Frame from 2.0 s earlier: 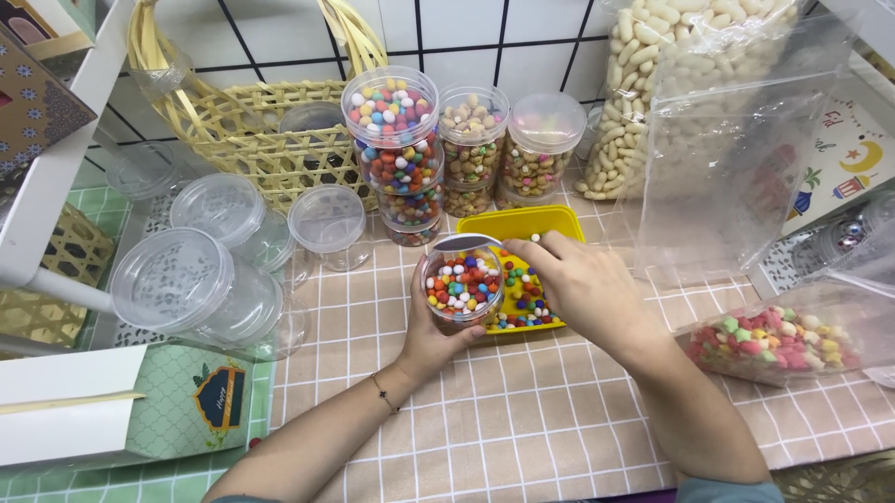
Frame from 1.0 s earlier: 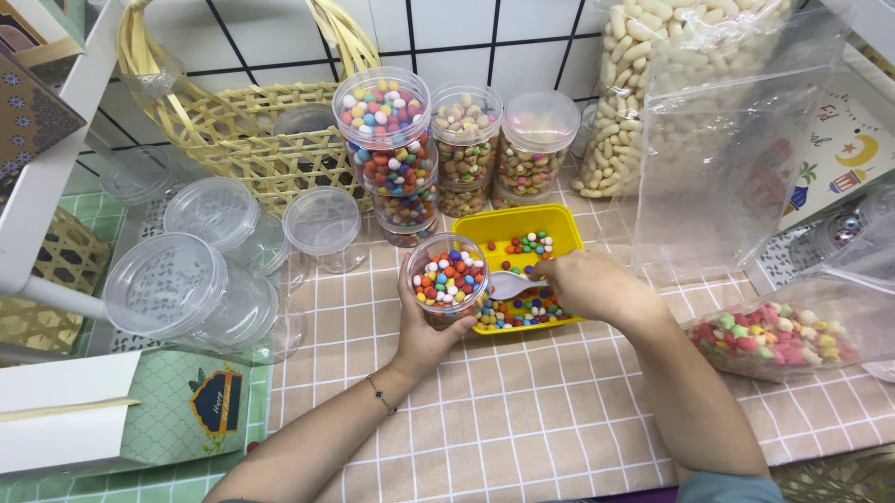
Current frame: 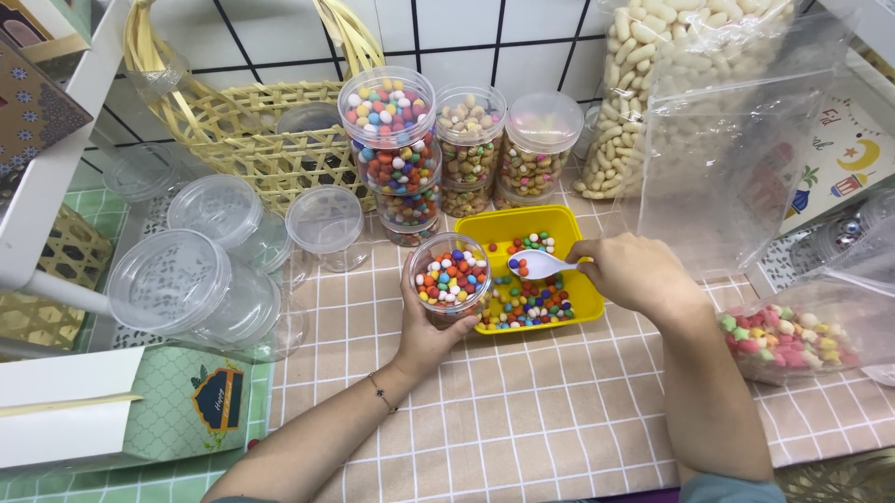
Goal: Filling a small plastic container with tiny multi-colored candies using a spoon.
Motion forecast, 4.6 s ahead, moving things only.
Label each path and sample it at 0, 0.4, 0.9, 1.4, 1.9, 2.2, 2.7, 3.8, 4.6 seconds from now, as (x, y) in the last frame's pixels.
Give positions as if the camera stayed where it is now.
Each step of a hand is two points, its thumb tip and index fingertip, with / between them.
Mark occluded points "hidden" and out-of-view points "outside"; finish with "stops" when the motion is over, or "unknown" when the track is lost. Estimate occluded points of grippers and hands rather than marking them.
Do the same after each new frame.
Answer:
small clear open jar of multi-colored candies: (450, 278) (458, 285) (460, 285) (459, 284) (458, 283) (460, 285) (458, 285) (474, 298) (465, 290)
white plastic spoon with patterned handle: (557, 264) (545, 225) (548, 237) (538, 288) (552, 256) (521, 227) (525, 240) (562, 237) (550, 233)
left hand: (479, 322)/(410, 253) (484, 331)/(419, 255) (486, 335)/(421, 257) (485, 333)/(420, 256) (485, 332)/(418, 256) (487, 334)/(421, 256) (485, 332)/(418, 256) (488, 349)/(439, 267) (488, 342)/(427, 260)
right hand: (585, 265)/(572, 259) (578, 241)/(565, 226) (588, 249)/(564, 237) (567, 282)/(549, 278) (584, 258)/(571, 249) (560, 253)/(543, 233) (561, 262)/(543, 250) (609, 252)/(587, 236) (592, 249)/(566, 240)

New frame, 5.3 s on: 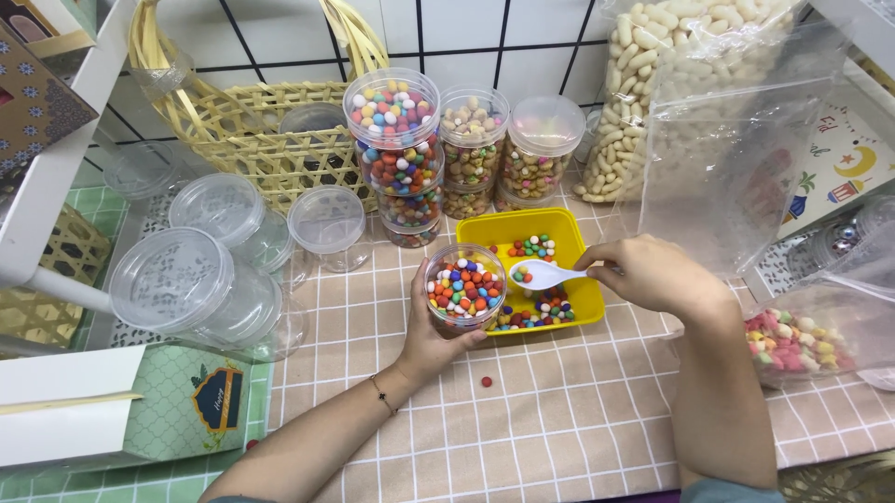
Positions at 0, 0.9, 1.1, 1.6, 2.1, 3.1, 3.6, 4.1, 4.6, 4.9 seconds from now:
small clear open jar of multi-colored candies: (464, 289) (464, 289) (446, 278) (448, 277) (450, 278) (450, 278) (469, 295) (467, 291) (460, 285) (462, 284)
white plastic spoon with patterned handle: (562, 274) (548, 245) (522, 251) (511, 276) (529, 295) (553, 264) (500, 259) (503, 236) (545, 252) (533, 297)
left hand: (487, 340)/(425, 260) (487, 338)/(425, 260) (478, 321)/(410, 254) (478, 321)/(409, 255) (477, 321)/(409, 254) (478, 325)/(410, 254) (486, 345)/(428, 263) (484, 341)/(426, 261) (482, 333)/(421, 258) (483, 333)/(421, 258)
right hand: (591, 269)/(578, 268) (592, 258)/(565, 249) (563, 271)/(537, 255) (550, 294)/(522, 281) (554, 292)/(538, 288) (583, 265)/(568, 259) (545, 271)/(523, 263) (556, 257)/(530, 247) (582, 269)/(559, 259) (567, 290)/(548, 294)

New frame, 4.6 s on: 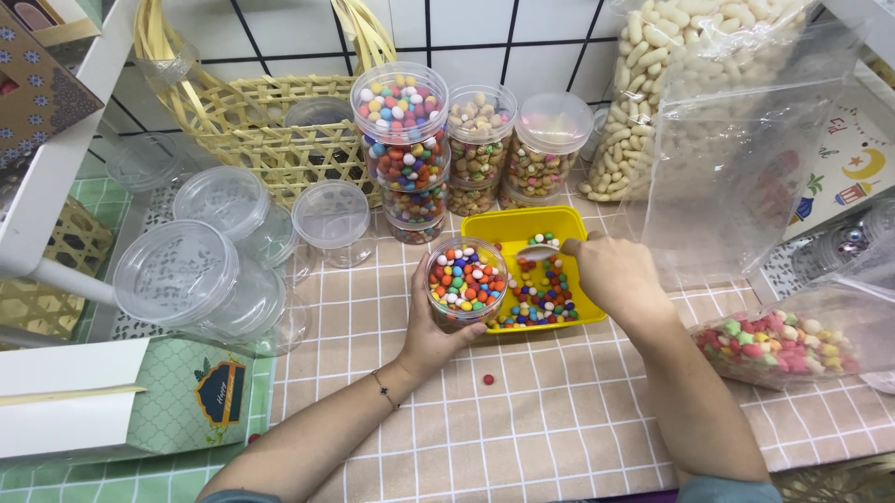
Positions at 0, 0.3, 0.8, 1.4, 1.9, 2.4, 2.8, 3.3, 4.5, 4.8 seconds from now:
white plastic spoon with patterned handle: (551, 250) (538, 295) (556, 267) (532, 219) (523, 289) (546, 270) (543, 273) (536, 280) (510, 244) (509, 250)
right hand: (588, 267)/(565, 257) (572, 289)/(553, 292) (596, 267)/(579, 262) (575, 244)/(550, 228) (555, 291)/(531, 287) (579, 272)/(559, 267) (575, 272)/(556, 263) (580, 279)/(549, 278) (550, 254)/(518, 248) (551, 256)/(525, 250)

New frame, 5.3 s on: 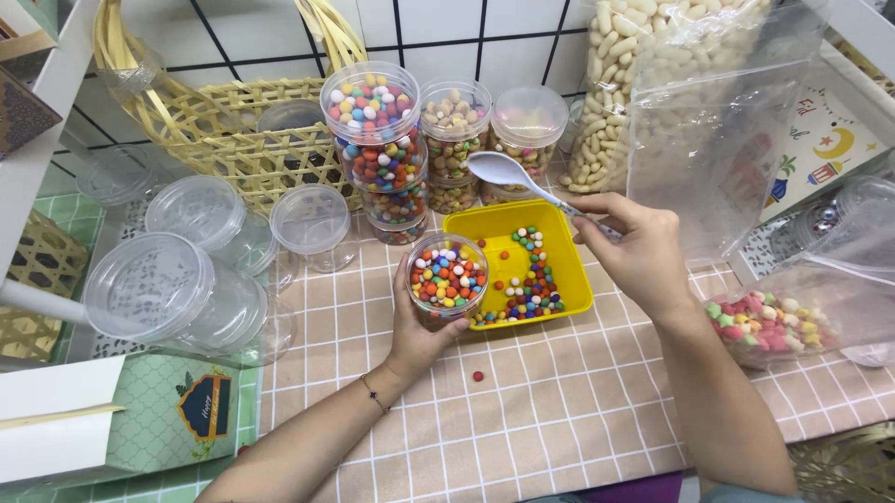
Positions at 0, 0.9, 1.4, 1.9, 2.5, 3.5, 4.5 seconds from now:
small clear open jar of multi-colored candies: (446, 279) (446, 278) (447, 277) (446, 277) (444, 276) (439, 268) (419, 269)
white plastic spoon with patterned handle: (534, 187) (580, 276) (532, 252) (539, 246) (537, 273) (548, 246) (539, 254)
left hand: (470, 326)/(403, 255) (472, 324)/(405, 253) (470, 323)/(405, 253) (468, 322)/(402, 253) (468, 321)/(403, 253) (465, 311)/(395, 244) (454, 306)/(380, 259)
right hand: (579, 221)/(568, 199) (612, 247)/(596, 262) (587, 257)/(563, 259) (592, 238)/(572, 239) (596, 239)/(575, 251) (622, 238)/(597, 238) (616, 253)/(589, 254)

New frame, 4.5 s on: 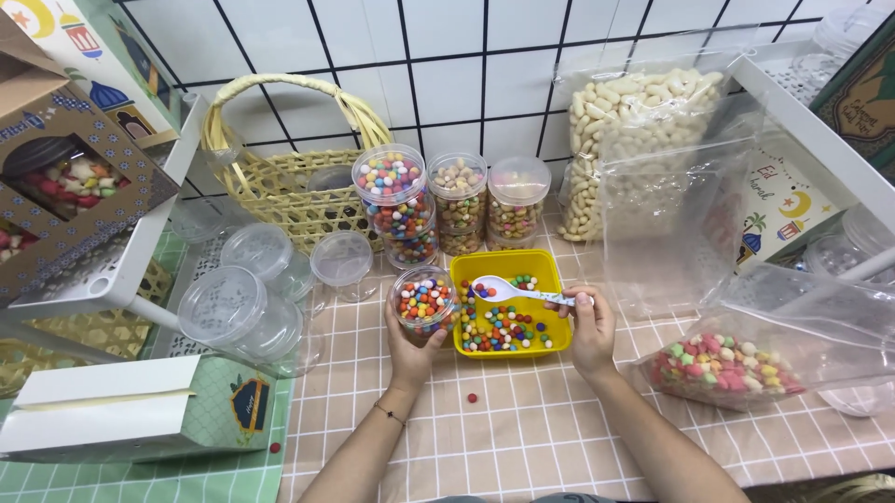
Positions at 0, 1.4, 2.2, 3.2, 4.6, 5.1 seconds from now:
small clear open jar of multi-colored candies: (422, 302) (449, 315) (431, 310) (444, 315) (430, 309) (437, 313)
white plastic spoon with patterned handle: (523, 293) (508, 291) (507, 310) (493, 306) (516, 317) (532, 286)
left hand: (449, 334)/(392, 292) (471, 354)/(415, 294) (455, 347)/(397, 290) (459, 351)/(413, 296) (453, 346)/(397, 291) (458, 352)/(402, 295)
right hand: (588, 295)/(566, 295) (570, 322)/(546, 308) (546, 314)/(530, 312) (531, 345)/(526, 330) (557, 304)/(545, 310) (595, 290)/(577, 290)

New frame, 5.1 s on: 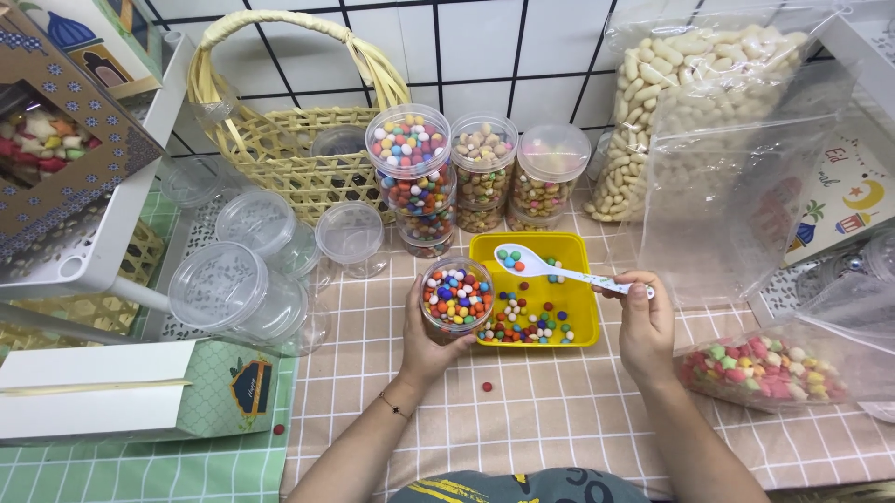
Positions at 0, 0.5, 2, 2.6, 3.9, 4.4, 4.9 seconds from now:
small clear open jar of multi-colored candies: (456, 298) (449, 294) (451, 300) (469, 304) (459, 300) (462, 303) (430, 287)
white plastic spoon with patterned handle: (565, 274) (535, 277) (546, 297) (536, 274) (566, 280) (521, 286) (518, 273)
left hand: (479, 341)/(418, 275) (474, 338)/(415, 273) (470, 347)/(418, 276) (486, 347)/(432, 279) (482, 345)/(422, 278) (484, 350)/(429, 279) (455, 323)/(396, 275)
right hand: (639, 283)/(616, 281) (597, 329)/(578, 313) (616, 277)/(592, 289) (616, 300)/(581, 291) (656, 274)/(627, 283) (574, 302)/(565, 297) (549, 284)/(540, 279)

